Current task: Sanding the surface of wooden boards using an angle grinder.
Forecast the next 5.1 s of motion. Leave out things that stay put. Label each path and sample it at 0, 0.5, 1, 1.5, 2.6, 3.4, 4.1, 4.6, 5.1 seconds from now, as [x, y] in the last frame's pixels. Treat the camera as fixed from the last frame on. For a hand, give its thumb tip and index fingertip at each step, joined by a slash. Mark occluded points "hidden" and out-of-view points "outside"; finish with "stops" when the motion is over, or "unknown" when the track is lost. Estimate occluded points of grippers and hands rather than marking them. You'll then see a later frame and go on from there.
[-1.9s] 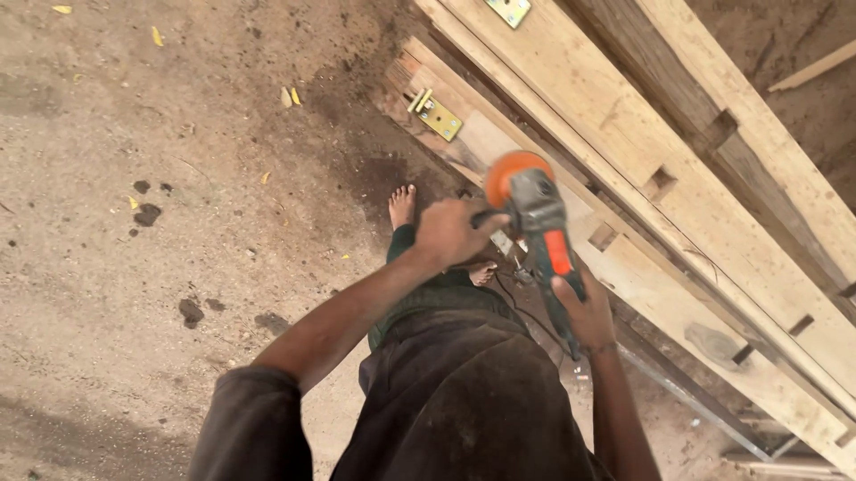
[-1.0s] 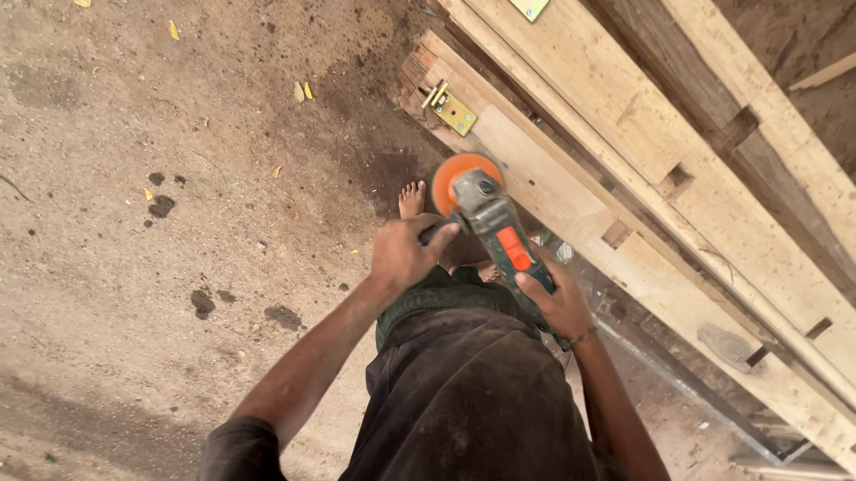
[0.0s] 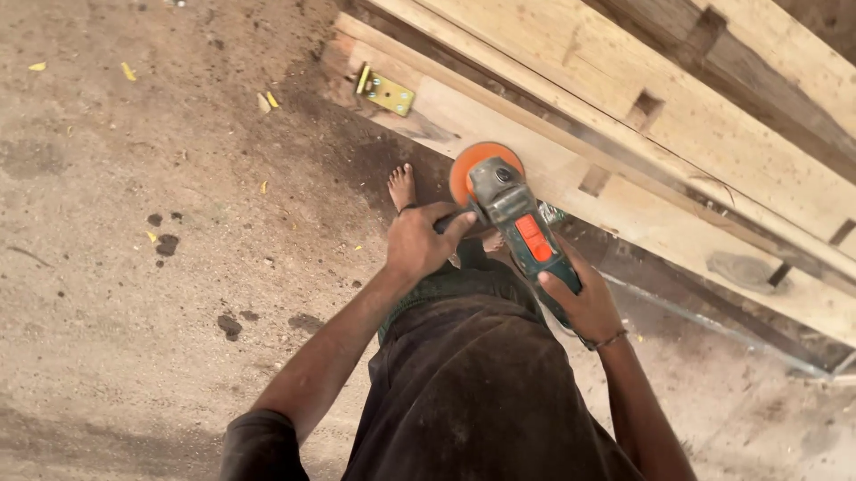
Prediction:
angle grinder with orange disc: [518, 219] [593, 259] [611, 264] [518, 196] [466, 160] [577, 212] [597, 219] [657, 253] [586, 224]
left hand: [473, 217]/[458, 211] [554, 249]/[535, 234] [582, 245]/[562, 236] [477, 194]/[461, 183] [425, 154]/[412, 145] [552, 201]/[528, 191] [569, 208]/[545, 200] [636, 236]/[612, 224] [561, 214]/[537, 202]
right hand: [542, 275]/[554, 234] [598, 317]/[610, 282] [602, 313]/[606, 287] [537, 259]/[548, 214] [491, 226]/[508, 187] [580, 264]/[588, 237] [601, 273]/[608, 241] [649, 302]/[661, 274] [587, 275]/[598, 244]

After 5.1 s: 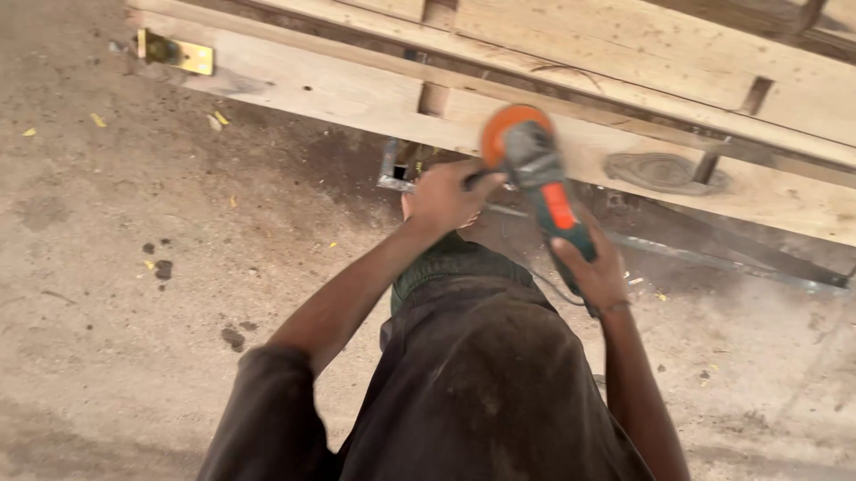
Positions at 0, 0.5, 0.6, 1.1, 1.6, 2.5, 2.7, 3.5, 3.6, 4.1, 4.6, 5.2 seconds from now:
angle grinder with orange disc: [547, 186] [567, 199] [586, 208] [643, 226] [657, 244] [559, 207] [586, 218] [679, 257] [691, 266] [479, 162] [604, 185] [631, 194]
left hand: [506, 181]/[490, 175] [520, 197]/[505, 187] [541, 205]/[525, 195] [597, 219]/[578, 207] [621, 227]/[599, 215] [508, 206]/[496, 195] [538, 216]/[522, 204] [631, 244]/[613, 229] [643, 248]/[625, 235] [436, 171]/[428, 165] [552, 187]/[538, 177] [581, 196]/[570, 187]
right hand: [557, 241]/[576, 204] [579, 257]/[603, 218] [597, 265]/[621, 228] [650, 284]/[670, 245] [651, 297]/[660, 266] [577, 269]/[600, 224] [603, 280]/[630, 237] [678, 319]/[705, 281] [684, 324]/[704, 285] [517, 222]/[534, 178] [620, 250]/[648, 207] [650, 256]/[674, 217]

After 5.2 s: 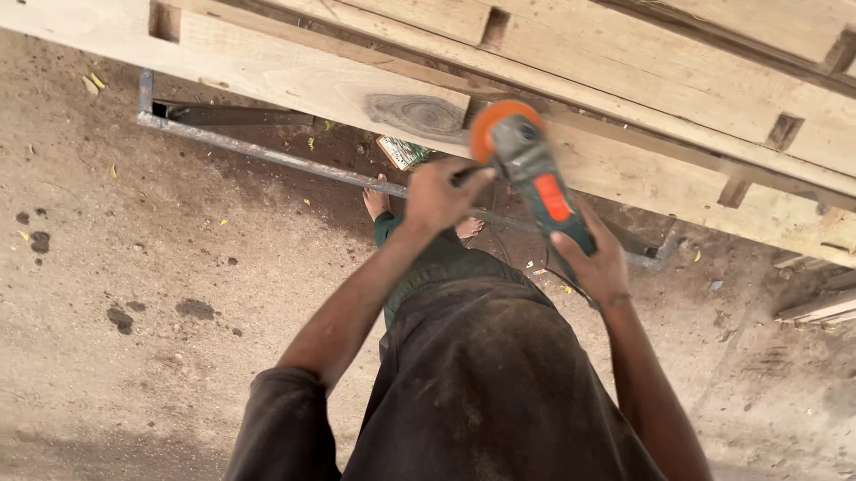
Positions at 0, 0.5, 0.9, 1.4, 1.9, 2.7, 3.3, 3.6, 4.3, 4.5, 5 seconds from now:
angle grinder with orange disc: [539, 178] [553, 186] [613, 204] [512, 178] [570, 194] [649, 227] [457, 162] [466, 169] [483, 155] [513, 177] [593, 227]
left hand: [493, 182]/[485, 176] [507, 185]/[492, 175] [568, 194]/[552, 185] [473, 178]/[462, 172] [524, 192]/[512, 185] [605, 214]/[591, 205] [413, 173]/[405, 168] [418, 180]/[414, 173] [434, 164]/[429, 158] [462, 183]/[454, 175] [545, 226]/[535, 211]
right hand: [561, 235]/[580, 199] [573, 244]/[596, 204] [618, 264]/[640, 230] [537, 235]/[556, 195] [585, 254]/[606, 218] [648, 284]/[668, 252] [488, 217]/[502, 171] [498, 227]/[517, 178] [511, 217]/[530, 171] [542, 236]/[563, 190] [607, 291]/[629, 250]

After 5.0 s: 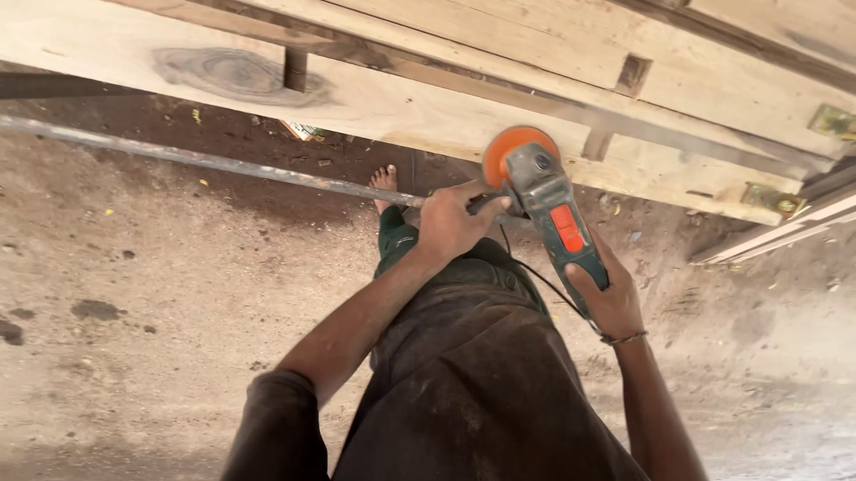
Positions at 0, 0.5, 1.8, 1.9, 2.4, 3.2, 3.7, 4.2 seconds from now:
angle grinder with orange disc: [554, 207] [502, 212] [570, 241] [577, 243] [614, 256] [525, 212] [594, 237] [555, 207]
left hand: [508, 206]/[497, 192] [461, 211]/[452, 200] [528, 237]/[514, 225] [535, 238]/[521, 226] [575, 242]/[559, 232] [476, 212]/[469, 204] [555, 229]/[540, 222] [516, 206]/[499, 194]
right hand: [568, 269]/[587, 230] [521, 265]/[537, 225] [583, 297]/[602, 263] [589, 299]/[609, 265] [617, 310]/[629, 277] [546, 267]/[557, 228] [600, 294]/[620, 260] [572, 266]/[589, 228]

